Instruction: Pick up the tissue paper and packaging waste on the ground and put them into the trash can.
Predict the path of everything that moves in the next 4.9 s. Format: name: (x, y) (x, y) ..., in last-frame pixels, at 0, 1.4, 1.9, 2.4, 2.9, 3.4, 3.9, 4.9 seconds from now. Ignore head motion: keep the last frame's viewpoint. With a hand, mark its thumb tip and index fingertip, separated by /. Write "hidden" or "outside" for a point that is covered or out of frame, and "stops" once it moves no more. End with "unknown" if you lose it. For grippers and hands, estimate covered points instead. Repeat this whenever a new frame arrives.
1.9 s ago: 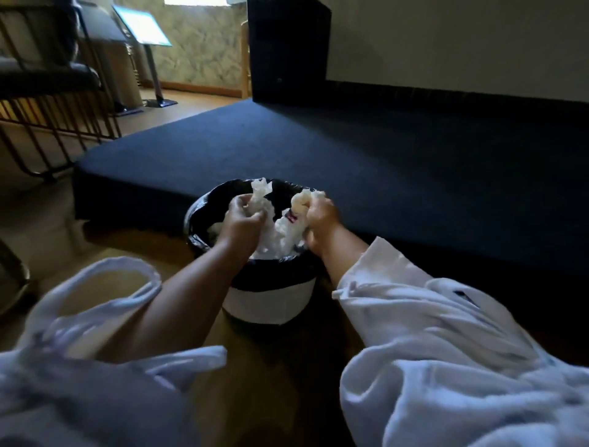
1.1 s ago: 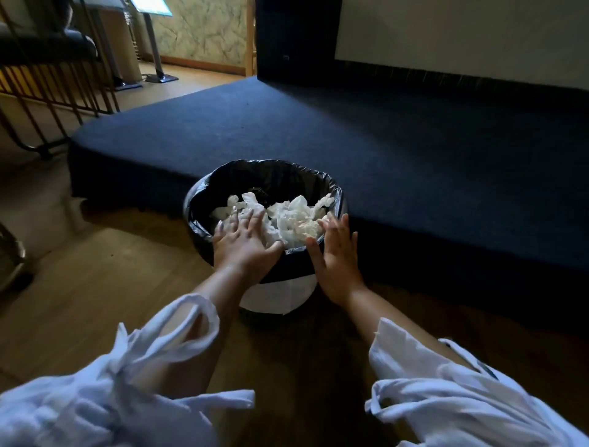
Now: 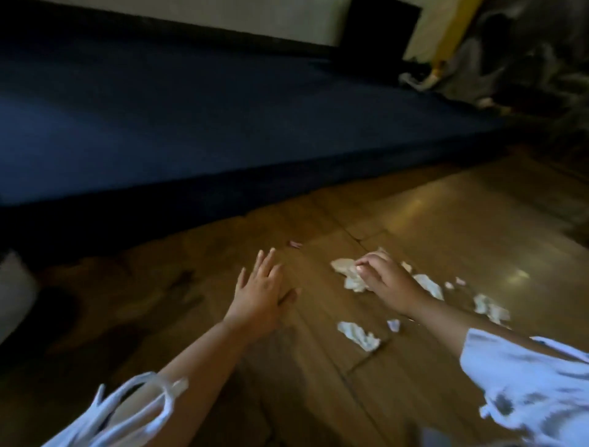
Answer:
crumpled white tissue: (359, 335) (359, 335) (453, 320) (428, 331) (416, 322) (341, 311) (240, 295) hidden
crumpled tissue wad: (491, 309) (491, 309) (487, 307) (461, 320) hidden hidden hidden hidden
tissue with twisted tail: (428, 286) (428, 286) (428, 286) (428, 286) (429, 296) (382, 302) (279, 280) hidden
left hand: (301, 283)/(289, 256) (431, 328)/(428, 313) (451, 327)/(442, 315) (429, 333)/(419, 319) (423, 325)/(411, 322) (340, 302)/(343, 307) (238, 277)/(247, 288) unknown
right hand: (356, 267)/(353, 265) (514, 327)/(508, 326) (505, 308)/(502, 302) (464, 313)/(467, 316) (431, 302)/(431, 305) (375, 306)/(380, 306) (261, 278)/(269, 289) unknown

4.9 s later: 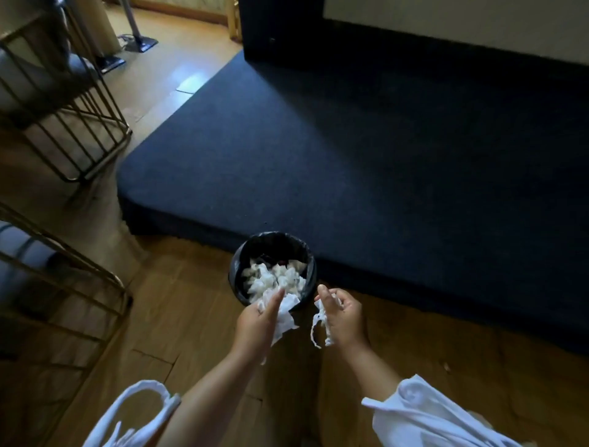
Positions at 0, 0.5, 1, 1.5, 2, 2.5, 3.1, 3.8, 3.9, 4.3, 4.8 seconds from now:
crumpled white tissue: (282, 313) (255, 251) (268, 264) (279, 251) hidden hidden hidden hidden hidden hidden hidden
tissue with twisted tail: (323, 315) (282, 247) (282, 264) (290, 249) hidden hidden hidden hidden hidden hidden hidden
left hand: (286, 286)/(288, 311) (244, 238)/(252, 245) (265, 244)/(266, 253) (295, 223)/(291, 228) (466, 315)/(459, 298) outside outside outside outside (475, 412)/(466, 394) (463, 385)/(455, 366)
right hand: (320, 288)/(318, 306) (295, 236)/(288, 237) (289, 248)/(286, 249) (316, 236)/(311, 236) (483, 362)/(479, 350) outside outside outside outside outside outside

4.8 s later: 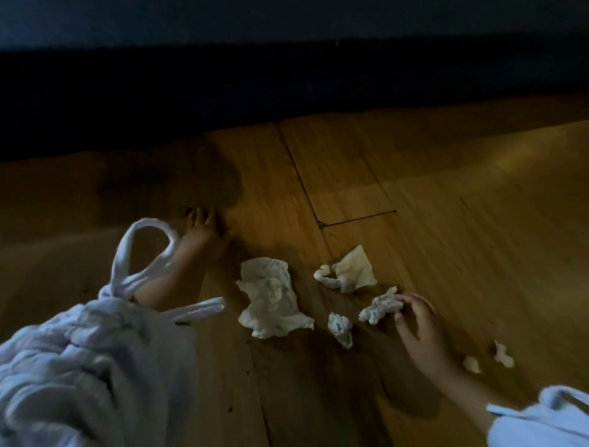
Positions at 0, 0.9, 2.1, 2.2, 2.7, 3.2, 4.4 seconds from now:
large tissue sheet: (271, 298) (325, 341) (277, 271) (258, 232) hidden hidden hidden
square tissue piece: (350, 271) (350, 271) (364, 241) (347, 196) hidden hidden hidden
small red wrapper: (190, 212) (302, 288) hidden hidden hidden hidden hidden
tiny tissue ball: (472, 365) (405, 326) hidden hidden hidden hidden hidden
left hand: (228, 228)/(212, 205) (362, 349)/(324, 289) (285, 243)/(278, 250) (260, 197)/(255, 215) unknown
right hand: (395, 313)/(391, 297) (374, 327)/(397, 285) (343, 233)/(348, 236) (326, 183)/(335, 190) unknown

